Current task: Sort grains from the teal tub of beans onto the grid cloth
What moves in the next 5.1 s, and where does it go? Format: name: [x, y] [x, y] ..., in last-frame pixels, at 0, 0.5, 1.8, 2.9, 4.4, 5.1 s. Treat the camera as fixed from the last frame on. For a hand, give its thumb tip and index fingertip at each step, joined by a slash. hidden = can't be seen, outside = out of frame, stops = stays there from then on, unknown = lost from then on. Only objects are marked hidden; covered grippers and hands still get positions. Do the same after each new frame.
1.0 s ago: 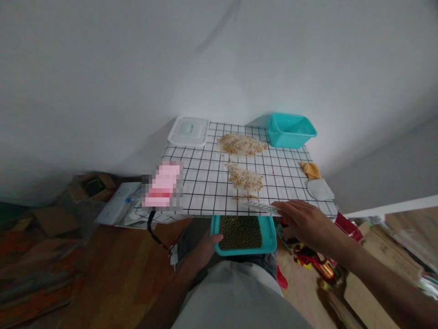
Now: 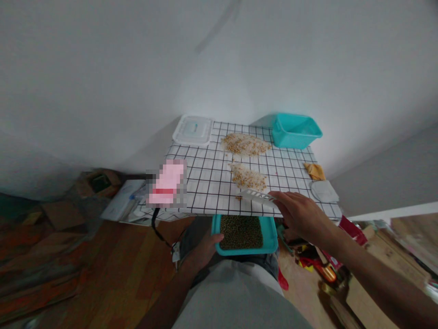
teal tub of beans: [244, 234] [243, 234] [245, 234] [248, 235] [253, 235] [253, 235]
white slotted plastic scraper: [261, 199] [252, 207] [261, 210] [277, 204] [287, 214] [284, 219]
left hand: [224, 235]/[232, 227] [223, 235]/[230, 231] [224, 234]/[232, 230] [229, 235]/[236, 234] [233, 236]/[240, 224] [233, 235]/[241, 233]
right hand: [278, 204]/[269, 196] [273, 215]/[259, 206] [285, 220]/[271, 210] [297, 212]/[286, 203] [307, 227]/[297, 216] [304, 231]/[292, 221]

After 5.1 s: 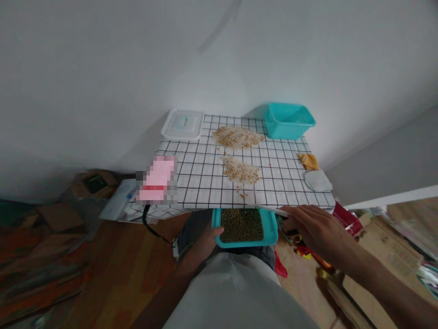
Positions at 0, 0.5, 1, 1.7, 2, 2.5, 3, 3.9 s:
white slotted plastic scraper: [274, 209] [270, 196] [263, 196] [264, 205] [266, 203] [264, 207] [266, 200] [262, 203]
left hand: [224, 228]/[233, 225] [220, 228]/[224, 232] [220, 237]/[223, 232] [221, 233]/[225, 232] [222, 237]/[224, 233] [222, 235]/[224, 232] [219, 228]/[225, 232] [222, 230]/[226, 232]
right hand: [293, 221]/[281, 211] [291, 203]/[281, 194] [284, 204]/[273, 194] [285, 216]/[274, 206] [286, 214]/[276, 204] [288, 221]/[275, 210] [286, 211]/[276, 201] [283, 216]/[273, 205]

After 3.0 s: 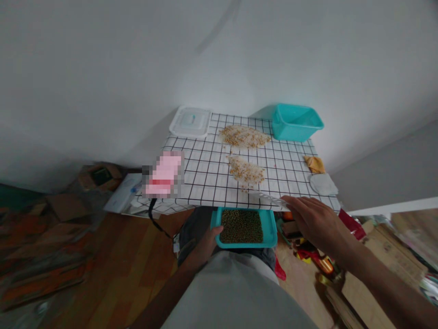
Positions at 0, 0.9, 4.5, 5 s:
white slotted plastic scraper: [272, 200] [267, 203] [248, 166] [246, 153]
right hand: [291, 212]/[282, 202] [289, 217]/[279, 205] [264, 165]/[255, 166] [253, 153]/[243, 151]

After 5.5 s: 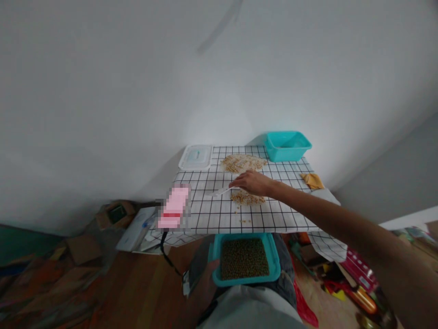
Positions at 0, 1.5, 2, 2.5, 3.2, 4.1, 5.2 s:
teal tub of beans: [244, 259] [249, 263] [249, 271] [255, 279] [251, 276] [255, 266] [255, 255]
white slotted plastic scraper: [226, 191] [260, 195] [281, 186] [283, 273] [277, 266] [266, 208] [258, 207]
left hand: [224, 270]/[223, 261] [231, 282]/[228, 266] [224, 292]/[224, 280] [220, 285]/[230, 275] [227, 278]/[234, 261] [232, 260]/[237, 253] [233, 246]/[239, 245]
right hand: [238, 186]/[229, 187] [263, 197]/[258, 190] [288, 191]/[286, 191] [302, 266]/[288, 253] [294, 261]/[286, 255] [280, 217]/[275, 212] [270, 212]/[265, 205]

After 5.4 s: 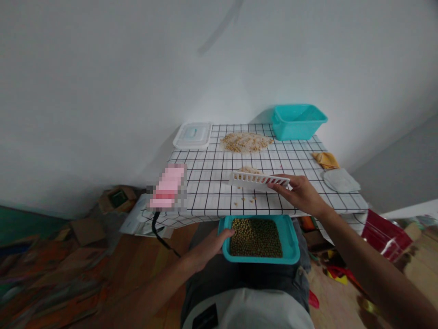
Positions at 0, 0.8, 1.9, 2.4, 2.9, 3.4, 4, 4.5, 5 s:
teal tub of beans: [259, 239] [256, 237] [270, 275] [291, 208] [308, 156] stops
white slotted plastic scraper: [259, 182] [259, 209] hidden [345, 151] [364, 146] [283, 165] [267, 169] [267, 162] [225, 183]
left hand: [233, 229]/[239, 227] [230, 228]/[236, 224] [247, 272]/[244, 236] unknown
right hand: [273, 187]/[267, 181] [277, 213]/[266, 206] unknown

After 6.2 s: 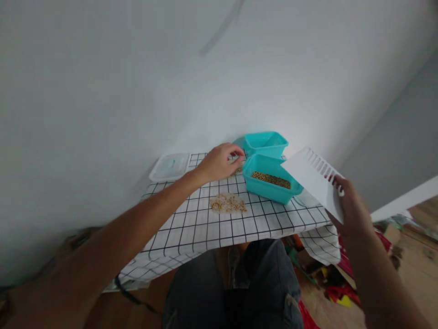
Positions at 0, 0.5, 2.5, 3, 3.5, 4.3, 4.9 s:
teal tub of beans: [272, 179] [274, 175] [224, 312] [232, 283] [226, 280] [220, 279] [219, 276]
white slotted plastic scraper: [260, 197] [291, 194] [314, 209] [259, 176] [215, 194] [204, 215] [218, 216]
left hand: [244, 159]/[244, 156] [255, 168]/[248, 167] outside [206, 306]/[209, 304] [200, 301]/[204, 299] [192, 301]/[196, 301] [192, 297]/[195, 293]

